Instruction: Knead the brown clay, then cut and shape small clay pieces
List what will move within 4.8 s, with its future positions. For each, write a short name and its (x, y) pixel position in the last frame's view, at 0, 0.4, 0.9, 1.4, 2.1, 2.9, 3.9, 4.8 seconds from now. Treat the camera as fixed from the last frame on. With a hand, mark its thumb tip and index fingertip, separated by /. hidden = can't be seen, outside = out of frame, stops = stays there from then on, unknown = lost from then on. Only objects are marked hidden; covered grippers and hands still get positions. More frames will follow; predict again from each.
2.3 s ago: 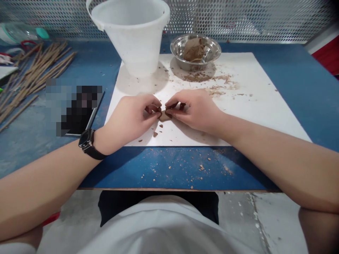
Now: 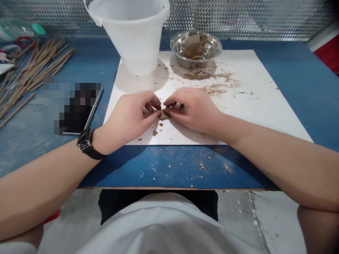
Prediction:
elongated brown clay piece: hidden hidden hidden (138, 97) (141, 94) (157, 114) (159, 113) (160, 111)
left hand: (160, 113)/(159, 111) (161, 113)/(159, 111) (143, 98)/(139, 98) (141, 100)/(136, 102) (147, 100)/(149, 87) (167, 124)/(166, 111) (167, 118)/(165, 117) (167, 114)/(162, 115)
right hand: (168, 109)/(164, 111) (169, 110)/(163, 109) (170, 109)/(166, 104) (181, 96)/(177, 97) (151, 134)/(158, 131) (164, 117)/(164, 114) (162, 120)/(157, 113) (163, 116)/(161, 111)

